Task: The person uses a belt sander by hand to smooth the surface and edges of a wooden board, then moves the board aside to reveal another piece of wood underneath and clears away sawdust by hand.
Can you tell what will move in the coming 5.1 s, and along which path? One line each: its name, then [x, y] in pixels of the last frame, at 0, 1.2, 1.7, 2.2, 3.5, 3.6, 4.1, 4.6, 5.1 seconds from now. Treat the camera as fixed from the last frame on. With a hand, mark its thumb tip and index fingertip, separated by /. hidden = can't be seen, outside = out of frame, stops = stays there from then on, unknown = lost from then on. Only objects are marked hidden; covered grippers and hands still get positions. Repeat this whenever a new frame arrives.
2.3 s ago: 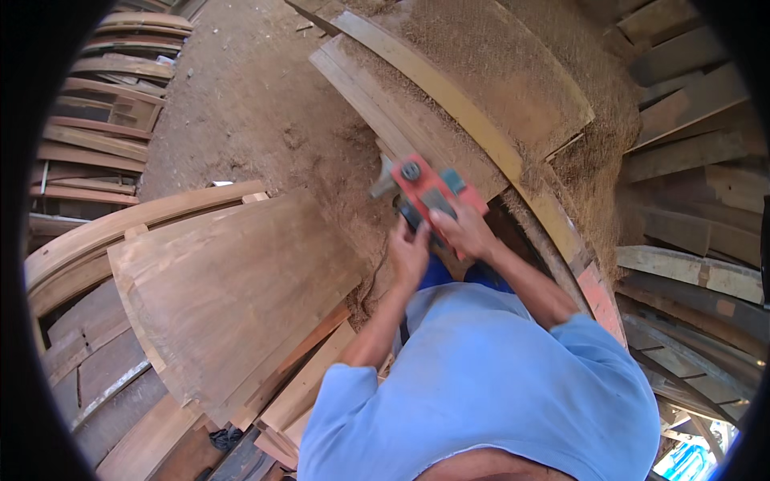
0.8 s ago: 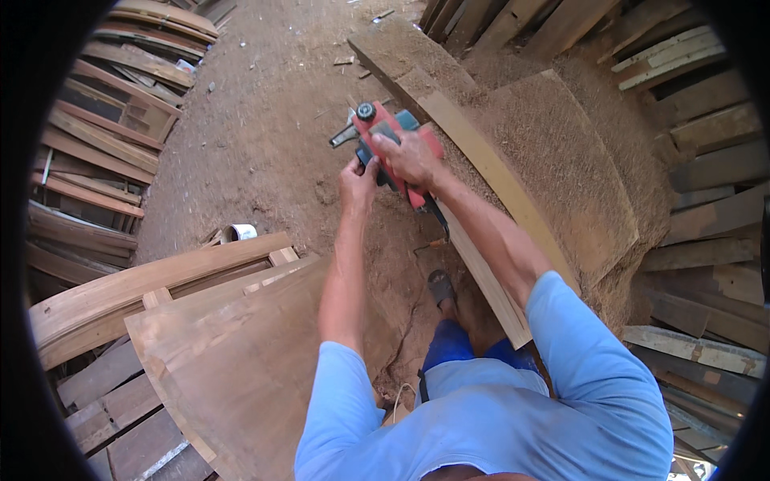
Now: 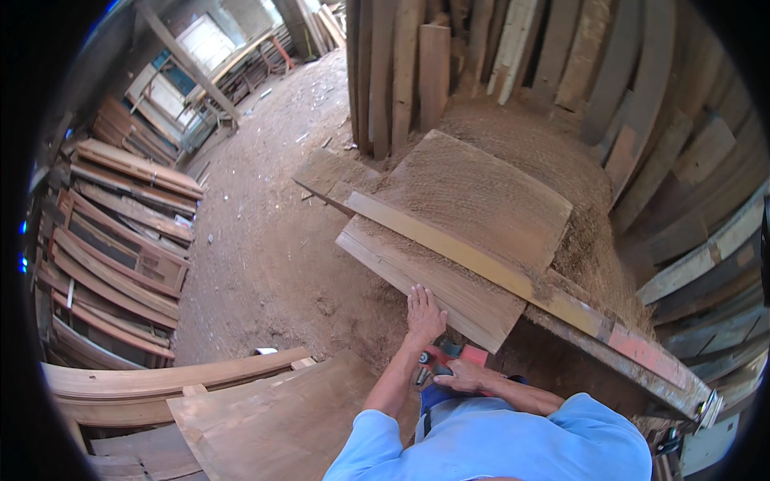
red and teal electric planer/sander: [448, 361] [526, 415] [498, 424] [497, 429] [503, 424] [504, 424] [499, 413] [489, 392] [441, 372]
left hand: [444, 312]/[425, 289] [530, 305]/[538, 279] [518, 293]/[530, 266] [522, 286]/[524, 246] [524, 296]/[525, 260] [526, 298]/[525, 259] [523, 295]/[529, 267] [497, 367]/[490, 374] [427, 384]/[424, 381]
right hand: [435, 379]/[448, 373] [544, 411]/[533, 415] [510, 421]/[503, 422] [502, 424]/[497, 423] [507, 420]/[501, 421] [507, 419]/[503, 421] [496, 407]/[506, 405] [469, 390]/[476, 385] [437, 379]/[442, 383]

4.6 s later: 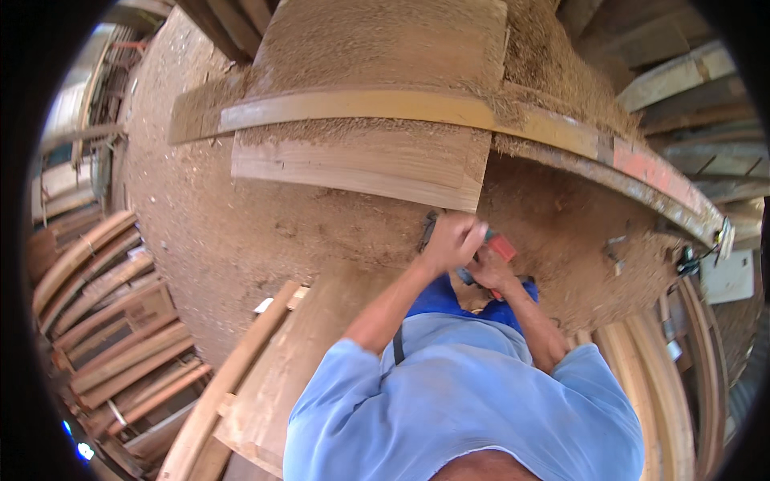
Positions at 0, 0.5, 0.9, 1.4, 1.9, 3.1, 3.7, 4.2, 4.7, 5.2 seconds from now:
red and teal electric planer/sander: [484, 250] [416, 253] [470, 227] [464, 211] [409, 200] [255, 182] [263, 180] [423, 202] [437, 207] [336, 186]
left hand: [479, 226]/[475, 236] [407, 273]/[404, 267] [471, 246]/[457, 239] [470, 230]/[451, 227] [423, 218]/[407, 217] [260, 192]/[265, 193] [257, 196]/[265, 191] [436, 224]/[417, 221] [447, 225]/[424, 222] [350, 208]/[337, 210]
right hand: [460, 258]/[466, 245] [410, 271]/[421, 268] [483, 253]/[481, 240] [481, 236]/[486, 222] [417, 223]/[434, 211] [243, 198]/[248, 190] [242, 195]/[261, 184] [436, 228]/[443, 214] [450, 231]/[460, 215] [329, 208]/[358, 197]

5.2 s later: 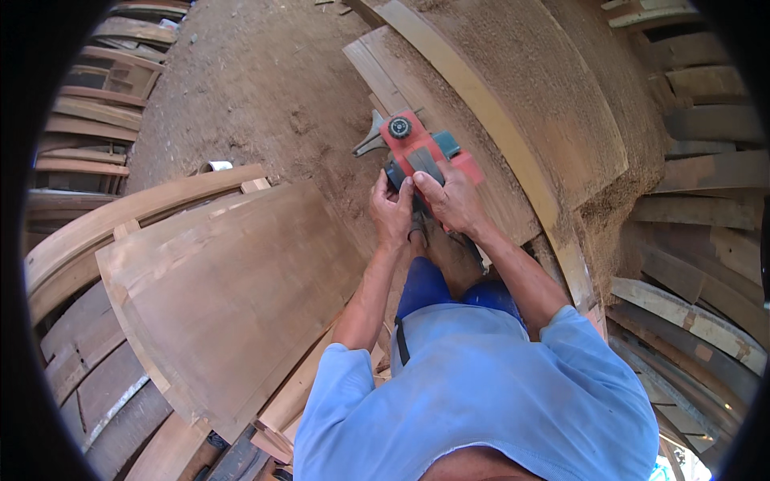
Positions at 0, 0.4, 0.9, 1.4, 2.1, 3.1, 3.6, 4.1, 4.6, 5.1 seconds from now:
red and teal electric planer/sander: [421, 156] [372, 84] [364, 74] [460, 220] [443, 194] [347, 71] [410, 241] [462, 298] [456, 272] [430, 264]
left hand: [409, 179]/[390, 167] [359, 97]/[359, 97] [342, 83]/[348, 79] [447, 247]/[426, 226] [433, 218]/[405, 200] [337, 91]/[332, 85] [355, 240]/[357, 234] [417, 140]/[409, 148] [430, 152]/[428, 152] [370, 234]/[363, 233]
right hand: [417, 174]/[432, 183] [360, 86]/[373, 90] [350, 69]/[359, 70] [468, 245]/[466, 241] [445, 214]/[451, 214] [334, 78]/[341, 81] [399, 263]/[409, 260] [443, 312]/[451, 307] [444, 280]/[450, 279] [417, 266]/[427, 264]

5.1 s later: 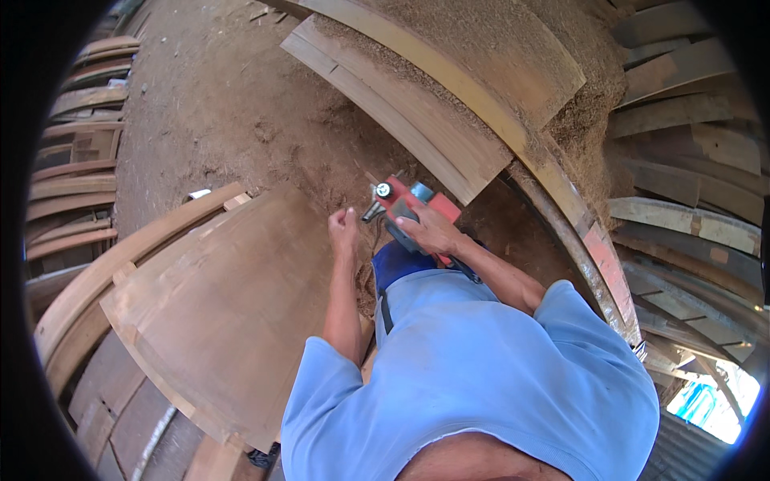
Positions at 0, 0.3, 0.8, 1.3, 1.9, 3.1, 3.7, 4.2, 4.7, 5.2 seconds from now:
red and teal electric planer/sander: [411, 216] [409, 222] [471, 213] [448, 190] [401, 138] [289, 48] [319, 145] [427, 213] [459, 235] [396, 212]
left hand: [350, 208]/[344, 211] [404, 237]/[394, 229] [465, 231]/[449, 219] [444, 209]/[430, 196] [399, 159]/[386, 153] [280, 60]/[284, 68] [312, 165]/[309, 165] [407, 166]/[397, 128] [448, 219]/[455, 201] [385, 228]/[381, 226]
right hand: [399, 220]/[411, 219] [409, 236]/[412, 230] [481, 239]/[481, 232] [456, 216]/[460, 207] [401, 155]/[413, 157] [266, 48]/[286, 50] [302, 153]/[316, 152] [406, 224]/[418, 223] [433, 236]/[441, 229] [394, 222]/[403, 231]

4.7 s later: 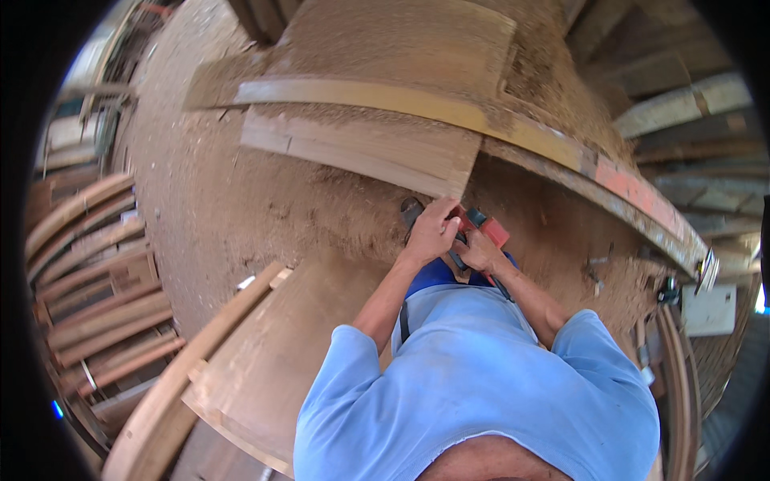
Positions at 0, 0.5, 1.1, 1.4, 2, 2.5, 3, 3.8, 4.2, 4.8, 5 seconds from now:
red and teal electric planer/sander: [474, 231] [399, 243] [473, 220] [459, 212] [384, 184] [321, 164] [259, 151] [319, 209] [434, 224] [548, 234] [541, 244]
left hand: [452, 222]/[451, 203] [402, 255]/[399, 254] [469, 229]/[462, 229] [459, 224]/[452, 223] [394, 198]/[391, 196] [335, 178]/[334, 179] [268, 161]/[274, 163] [319, 240]/[328, 242] [339, 179]/[343, 179] [319, 165]/[327, 167] [309, 166]/[315, 167]
right hand: [449, 243]/[457, 233] [398, 249]/[414, 252] [484, 238]/[480, 225] [470, 231]/[474, 220] [394, 199]/[407, 193] [324, 176]/[343, 171] [249, 159]/[273, 151] [304, 238]/[325, 232] [410, 236]/[423, 230] [533, 226]/[535, 232] [542, 232]/[538, 239]

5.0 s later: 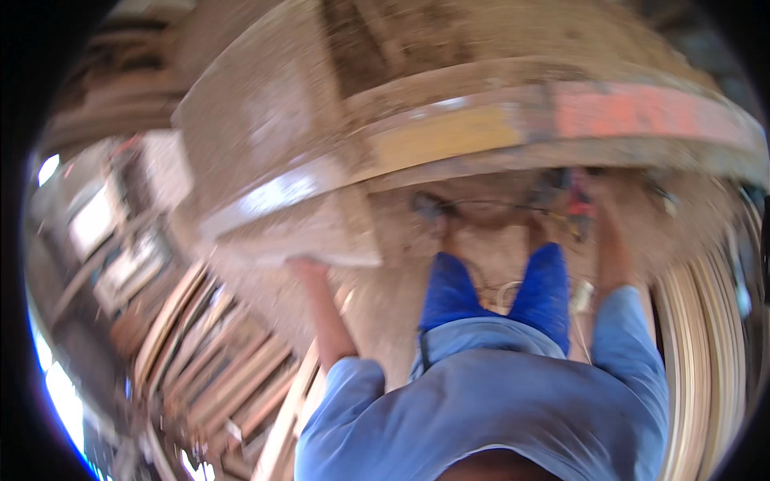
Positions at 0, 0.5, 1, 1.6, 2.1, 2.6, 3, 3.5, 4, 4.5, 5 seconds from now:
red and teal electric planer/sander: [570, 196] [567, 184] [563, 171] stops
wide flat wooden board: [274, 150] [274, 150] [274, 150] [277, 152] [287, 140] [284, 145] [288, 137] [290, 123] stops
left hand: [286, 253]/[298, 241] [281, 262]/[285, 250] [290, 258]/[299, 245] [319, 226]/[328, 224] [305, 225]/[308, 221] [247, 233]/[251, 228] [243, 235]/[237, 237] [281, 219]/[254, 212] [436, 162]/[408, 95] [456, 168]/[444, 107] [463, 146]/[440, 81]
right hand: [572, 172]/[572, 181] [593, 206]/[596, 212] [569, 184]/[573, 181] [291, 166]/[299, 148] [288, 143]/[290, 123] [297, 139]/[297, 119] [297, 149]/[297, 129] [319, 160]/[322, 125] [480, 124]/[504, 73] [487, 166]/[506, 106] [511, 124]/[510, 75]

